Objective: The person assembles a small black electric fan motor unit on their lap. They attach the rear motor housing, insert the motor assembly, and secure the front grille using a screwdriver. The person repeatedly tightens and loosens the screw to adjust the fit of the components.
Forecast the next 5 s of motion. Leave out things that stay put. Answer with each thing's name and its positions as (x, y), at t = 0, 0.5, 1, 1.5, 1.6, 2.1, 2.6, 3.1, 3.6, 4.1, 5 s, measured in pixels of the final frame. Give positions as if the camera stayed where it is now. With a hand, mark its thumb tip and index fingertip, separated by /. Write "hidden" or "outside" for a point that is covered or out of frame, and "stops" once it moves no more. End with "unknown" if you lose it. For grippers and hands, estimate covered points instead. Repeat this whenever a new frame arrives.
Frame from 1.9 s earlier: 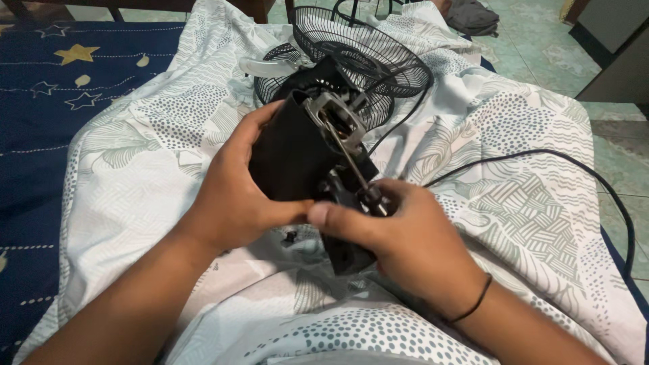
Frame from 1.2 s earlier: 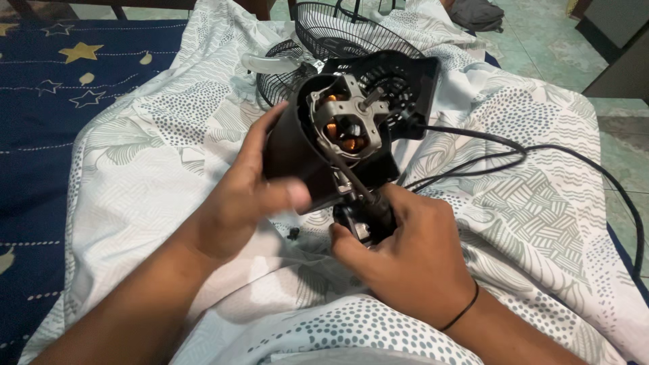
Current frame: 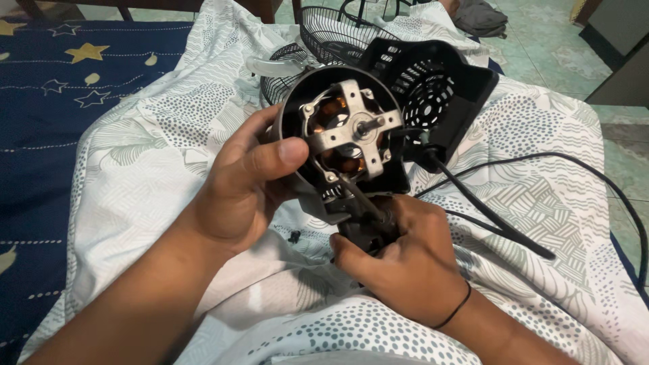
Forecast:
black fan motor unit: (340, 142) (342, 165) (335, 170) (325, 167) (328, 157) (318, 169) (312, 171) (316, 173) (291, 199) (307, 178) (357, 141)
black vented motor cover: (436, 96) (448, 98) (444, 102) (423, 103) (424, 104) (396, 130) (382, 127) (382, 128) (352, 133) (299, 238) (228, 148)
black-handled screwdriver: (373, 211) (379, 227) (374, 233) (368, 226) (373, 219) (360, 225) (355, 226) (358, 223) (367, 208) (375, 188) (400, 194)
black power cord: (507, 228) (513, 285) (509, 303) (501, 299) (505, 285) (504, 235) (496, 242) (496, 233) (474, 197) (492, 165) (492, 165)
left hand: (302, 145)/(313, 109) (277, 101)/(296, 101) (277, 103)/(281, 95) (265, 104)/(270, 102) (267, 103)/(272, 101) (274, 139)/(277, 145) (273, 139)/(290, 153) (266, 112)/(306, 146) (247, 126)/(301, 155) (281, 116)/(315, 157) (353, 207)/(323, 101)
right hand: (339, 244)/(358, 228) (343, 246)/(346, 230) (336, 246)/(350, 198) (330, 241)/(339, 197) (339, 245)/(342, 235) (340, 254)/(350, 237) (340, 258)/(357, 225) (339, 256)/(347, 236) (347, 263)/(353, 251) (349, 217)/(364, 225) (364, 230)/(341, 211)

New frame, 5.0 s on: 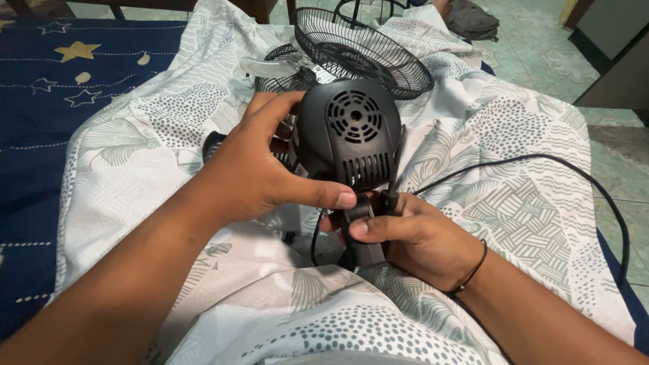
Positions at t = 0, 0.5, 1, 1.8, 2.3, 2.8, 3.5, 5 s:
black fan motor unit: (348, 140) (337, 148) (333, 148) (336, 145) (328, 149) (312, 182) (324, 195) (316, 181)
black vented motor cover: (218, 148) (255, 176) (246, 181) hidden hidden (215, 173) stops
black-handled screwdriver: (391, 193) (386, 198) (384, 200) (386, 198) (381, 199) (394, 186) (384, 155) (393, 89)
left hand: (344, 206)/(314, 100) (293, 82)/(314, 102) (307, 80)/(312, 124) (341, 216)/(330, 88) (338, 207)/(326, 96) (316, 231)/(308, 137) (320, 242)/(318, 148) (319, 231)/(315, 137)
right hand: (356, 229)/(333, 211) (355, 236)/(332, 217) (353, 238)/(330, 216) (357, 234)/(337, 219) (350, 230)/(331, 222) (360, 216)/(370, 195) (375, 154)/(400, 133) (359, 119)/(374, 111)

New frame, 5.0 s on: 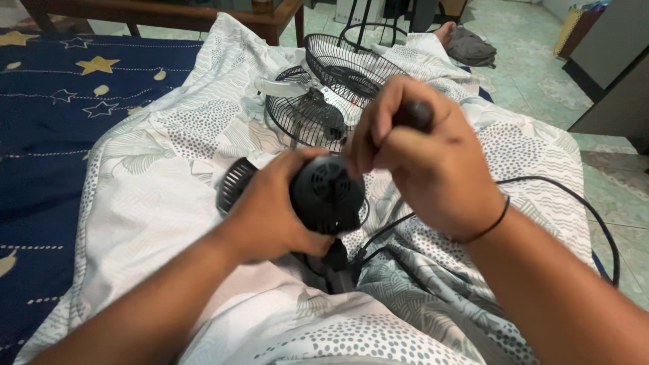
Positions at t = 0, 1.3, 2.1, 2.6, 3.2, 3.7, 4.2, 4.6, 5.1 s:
black fan motor unit: (329, 198) (352, 193) (316, 123) (332, 83) (300, 123) (287, 139) (293, 128) (333, 174) (342, 189)
black vented motor cover: (235, 185) (235, 185) (300, 204) (351, 173) (316, 197) (302, 199) (305, 194) (345, 168) (387, 142)
black-handled screwdriver: (408, 120) (406, 139) (430, 231) (386, 246) (386, 256) (418, 193) (358, 196) hidden hidden
black power cord: (527, 178) (527, 178) (527, 178) (527, 178) (527, 178) (527, 178) (527, 178) (527, 178) (485, 191)
left hand: (330, 245)/(329, 156) (369, 238)/(335, 150) (334, 135)/(288, 80) (275, 50)/(320, 45) (254, 106)/(287, 96) (254, 122)/(277, 114) (265, 109)/(293, 97) (311, 204)/(296, 135) (309, 189)/(304, 161)
right hand: (375, 143)/(390, 138) (546, 4)/(485, 72) (412, 155)/(409, 181) (400, 145)/(325, 184) (363, 194)/(351, 209) (432, 139)/(419, 139) (367, 156)/(317, 220) (377, 159)/(303, 182) (332, 217)/(357, 176)

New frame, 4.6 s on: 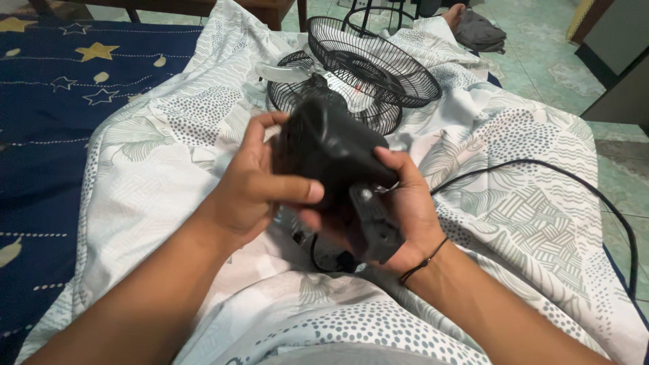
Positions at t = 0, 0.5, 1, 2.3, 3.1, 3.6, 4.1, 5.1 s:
black fan motor unit: (335, 157) (344, 173) (315, 205) (325, 193) (313, 184) (312, 187) (326, 216) (315, 221)
black vented motor cover: (346, 151) (390, 123) (343, 158) (372, 126) (364, 123) (365, 124) (360, 123) (344, 123)
black power cord: (497, 165) (492, 172) (474, 173) (480, 164) stops
left hand: (312, 188)/(296, 117) (310, 173)/(305, 145) (317, 201)/(312, 149) (328, 243)/(305, 145) (312, 209)/(280, 126) (313, 215)/(287, 127) (345, 187)/(349, 159) (341, 173)/(340, 170)
right hand: (380, 140)/(304, 166) (334, 202)/(359, 160) (315, 249)/(329, 207) (387, 140)/(373, 147) (394, 137)/(362, 143) (394, 136)/(363, 145) (386, 142)/(369, 147) (370, 149)/(347, 147)

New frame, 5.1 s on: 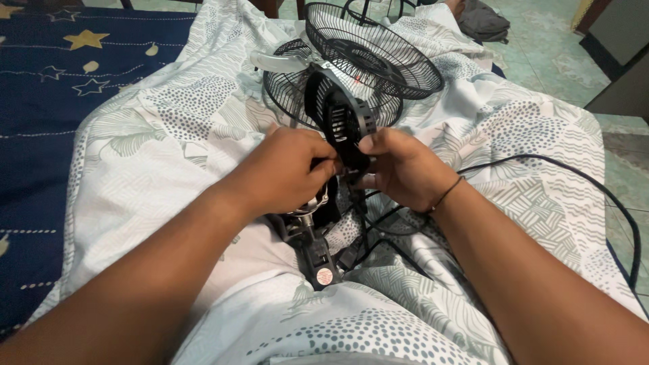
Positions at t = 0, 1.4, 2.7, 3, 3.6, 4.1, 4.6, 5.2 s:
black fan motor unit: (309, 218) (310, 202) (298, 208) (302, 204) (313, 211) (317, 233) (315, 232) (332, 230)
black vented motor cover: (340, 117) (321, 141) (301, 152) (307, 152) (296, 143) (296, 171) (298, 176) (308, 187)
black power cord: (492, 163) (492, 163) (492, 163) (465, 165) (463, 167) (475, 161) (472, 164) (476, 158)
left hand: (336, 169)/(336, 165) (315, 225)/(281, 163) (313, 192)/(275, 137) (304, 179)/(276, 145) (321, 182)/(261, 162) (281, 215)/(256, 150) (274, 220)/(333, 166) (282, 248)/(335, 171)
right hand: (367, 144)/(344, 141) (329, 185)/(341, 129) (340, 148)/(324, 146) (359, 182)/(371, 200) (350, 169)/(345, 182) (356, 187)/(353, 192) (328, 220)/(350, 192) (350, 210)/(363, 192)

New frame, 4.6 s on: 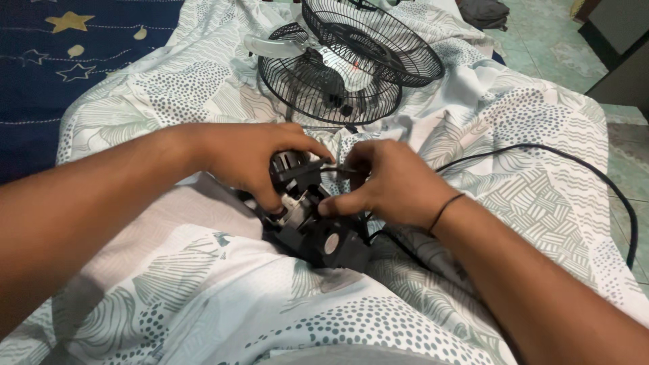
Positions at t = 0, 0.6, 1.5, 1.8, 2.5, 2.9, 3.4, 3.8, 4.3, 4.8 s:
black fan motor unit: (314, 225) (332, 222) (340, 227) (337, 228) (341, 226) (342, 224) (343, 219) (342, 214) (334, 207) (341, 200)
black vented motor cover: (296, 167) (307, 178) (320, 181) (311, 178) (319, 174) (325, 170) (325, 166) (327, 156) (338, 141) (370, 108)
black power cord: (487, 153) (487, 151) (490, 150) (488, 152) (483, 155) (490, 153) (501, 148) (503, 147) (526, 145) (454, 175)
left hand: (271, 213)/(332, 156) (280, 242)/(334, 161) (291, 243)/(341, 163) (281, 242)/(328, 142) (323, 226)/(270, 174) (336, 218)/(297, 216) (344, 210)/(293, 175) (345, 199)/(291, 154) (360, 188)/(277, 125) (388, 168)/(283, 81)
right hand: (328, 212)/(350, 183) (350, 201)/(363, 183) (359, 191)/(366, 184) (354, 192)/(359, 184) (377, 172)/(371, 177) (385, 162)/(384, 172) (386, 170)/(383, 171) (385, 166)/(384, 173) (400, 157)/(391, 167) (454, 145)/(440, 162)

